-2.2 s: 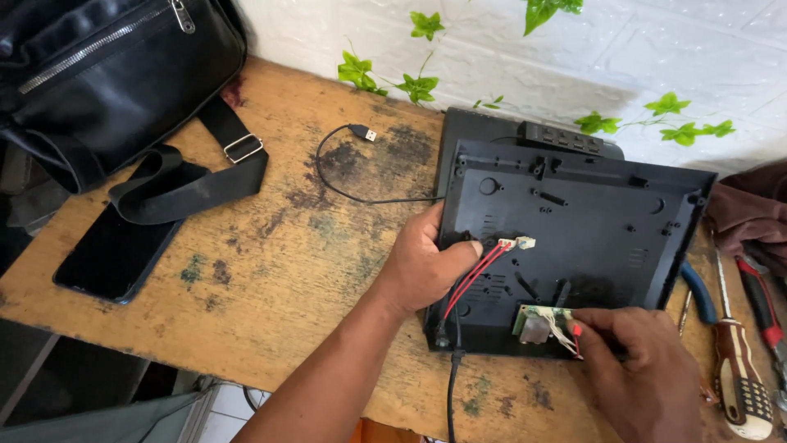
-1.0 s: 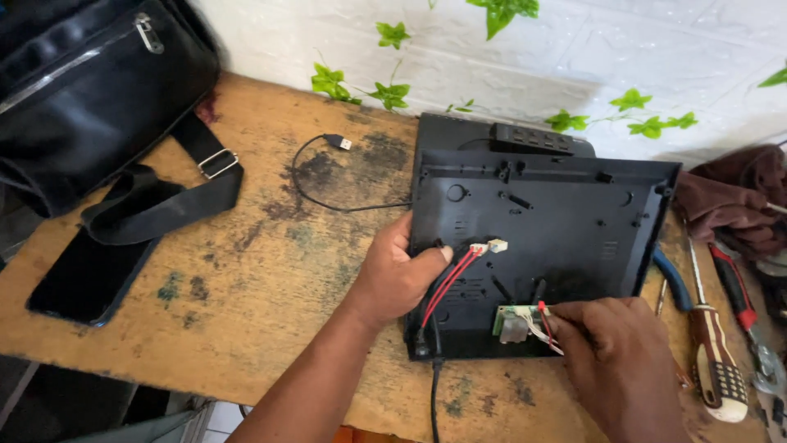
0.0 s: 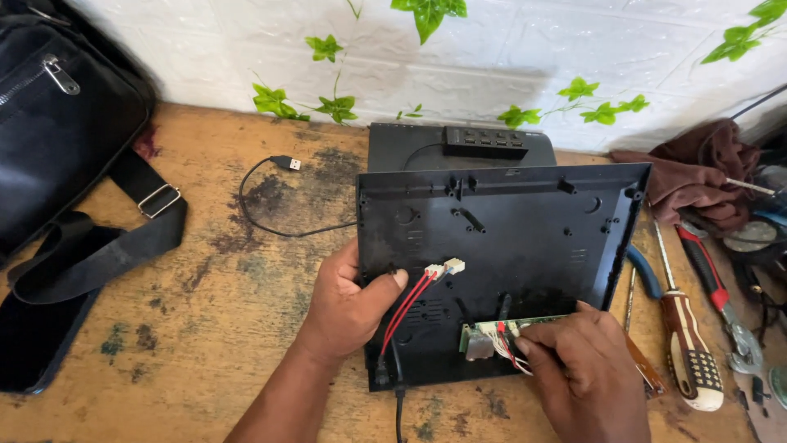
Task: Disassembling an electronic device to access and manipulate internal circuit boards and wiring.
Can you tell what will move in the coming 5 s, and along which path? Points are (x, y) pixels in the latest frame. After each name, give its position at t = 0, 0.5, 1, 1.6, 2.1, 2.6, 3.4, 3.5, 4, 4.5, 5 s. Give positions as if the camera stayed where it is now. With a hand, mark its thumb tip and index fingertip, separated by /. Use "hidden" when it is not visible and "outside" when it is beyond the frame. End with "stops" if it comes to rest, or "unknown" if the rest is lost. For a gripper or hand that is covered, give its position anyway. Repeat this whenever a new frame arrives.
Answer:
right hand: (524, 344)/(525, 340) (520, 340)/(525, 340) (521, 348)/(521, 344) (515, 344)/(512, 339) (515, 353)/(513, 349) (605, 346)/(594, 337) (578, 401)/(580, 362) (583, 395)/(582, 370) (596, 347)/(593, 337) (589, 323)/(579, 311) (597, 336)/(598, 311)

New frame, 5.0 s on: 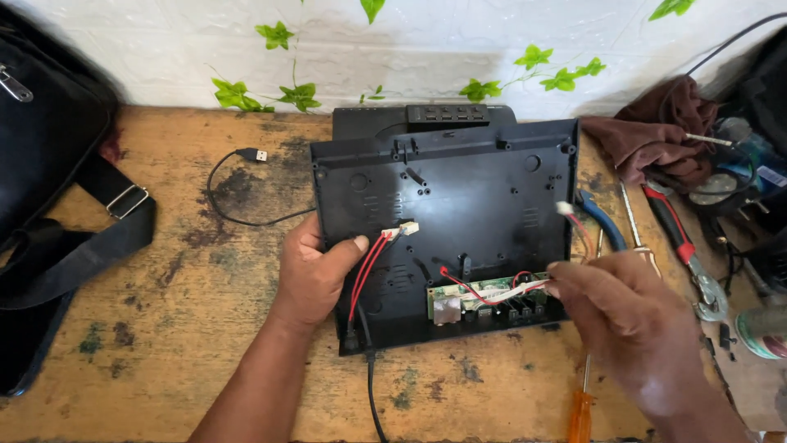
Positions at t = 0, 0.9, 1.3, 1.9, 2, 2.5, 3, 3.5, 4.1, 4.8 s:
black plastic device casing: (446, 237) (444, 235) (444, 234) (444, 230) (446, 232) (441, 228) (437, 226) (435, 225) (437, 227) (434, 235)
right hand: (556, 292)/(555, 268) (504, 279)/(513, 274) (492, 297)/(506, 275) (505, 293)/(500, 287) (523, 297)/(514, 294) (581, 318)/(581, 298) (527, 279)/(531, 261) (555, 266)/(547, 256) (554, 281)/(544, 264) (608, 227)/(589, 233)

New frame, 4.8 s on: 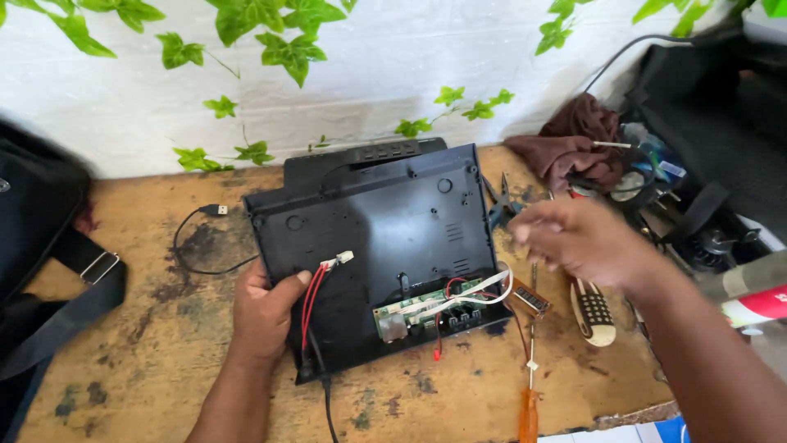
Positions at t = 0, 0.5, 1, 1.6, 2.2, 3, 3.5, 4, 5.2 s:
black plastic device casing: (379, 261) (376, 261) (379, 263) (384, 270) (382, 271) (379, 274) (375, 285) (383, 289) (383, 289)
narrow brown circuit board with buttons: (523, 295) (520, 311) (541, 308) (536, 313) (525, 311) (490, 255) (426, 269) (404, 278) (381, 256)
left hand: (307, 273)/(308, 253) (309, 275)/(301, 253) (308, 275)/(302, 255) (307, 277)/(301, 257) (307, 279)/(302, 259) (300, 274)/(279, 235) (288, 290)/(249, 257) (278, 306)/(246, 272) (332, 274)/(332, 249)
right hand: (520, 234)/(510, 241) (512, 274)/(497, 255) (508, 273)/(490, 251) (537, 290)/(533, 291) (532, 306)/(530, 276) (497, 265)/(489, 255) (432, 259)/(419, 250) (411, 265)/(397, 264) (426, 252)/(421, 242)

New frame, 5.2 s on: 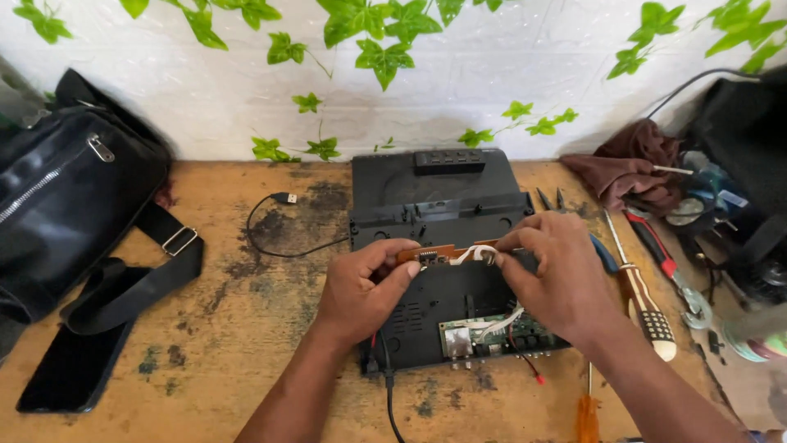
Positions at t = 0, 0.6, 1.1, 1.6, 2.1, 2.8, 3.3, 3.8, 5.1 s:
long screwdriver with orange handle: (589, 379) (589, 379) (589, 379) (589, 379) (589, 379) (589, 379) (589, 379) (590, 369) (662, 386)
left hand: (413, 266)/(413, 242) (408, 271)/(405, 243) (444, 294)/(441, 233) (454, 267)/(458, 225) (446, 251)/(447, 227) (445, 256)/(444, 231) (443, 254)/(439, 229) (438, 257)/(431, 236) (435, 253)/(425, 235)
right hand: (502, 253)/(496, 244) (493, 270)/(484, 255) (499, 250)/(480, 236) (491, 237)/(485, 250) (473, 248)/(467, 245) (479, 258)/(474, 248) (495, 255)/(493, 225) (608, 395)/(569, 360) (721, 426)/(719, 401)

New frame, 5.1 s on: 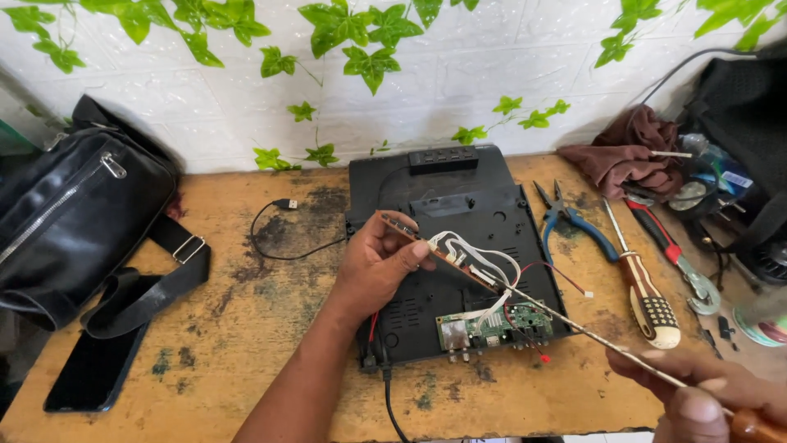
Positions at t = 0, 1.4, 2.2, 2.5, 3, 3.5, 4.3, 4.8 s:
long screwdriver with orange handle: (652, 369) (623, 329) (582, 210) (501, 249) (506, 249) (485, 236) (474, 240) (483, 235)
left hand: (423, 248)/(414, 231) (426, 253)/(421, 235) (422, 253)/(423, 231) stops
right hand: (714, 408)/(712, 383) (657, 342)/(653, 322) (561, 259)/(556, 242) (479, 251)/(479, 267) (476, 261)/(478, 253) (457, 247)/(465, 238) (457, 253)/(457, 242) (470, 258)/(459, 242)

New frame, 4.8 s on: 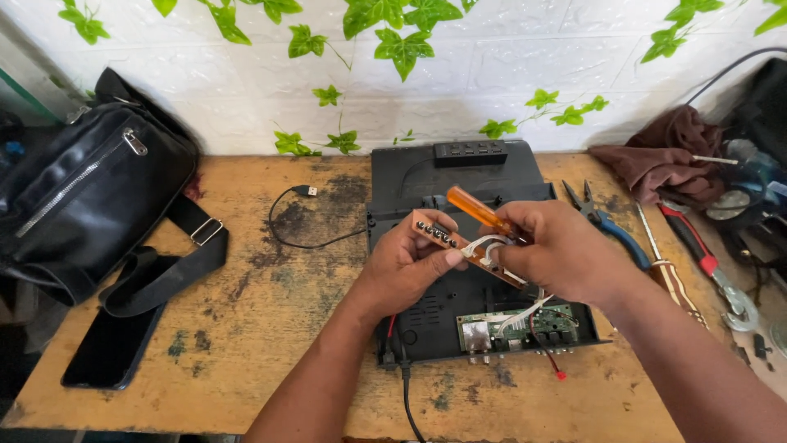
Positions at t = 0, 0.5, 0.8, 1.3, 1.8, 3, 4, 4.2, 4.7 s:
long screwdriver with orange handle: (516, 236) (511, 236) (510, 237) (510, 238) (506, 235) (543, 223) (716, 406) (661, 362) (630, 323)
right hand: (500, 259)/(488, 241) (496, 255)/(497, 254) (496, 254)/(495, 253) (486, 250)/(485, 246) (487, 257)/(488, 257) (526, 229)/(528, 212) (694, 385)/(657, 364) (591, 317)/(579, 307) (552, 282)/(541, 277)

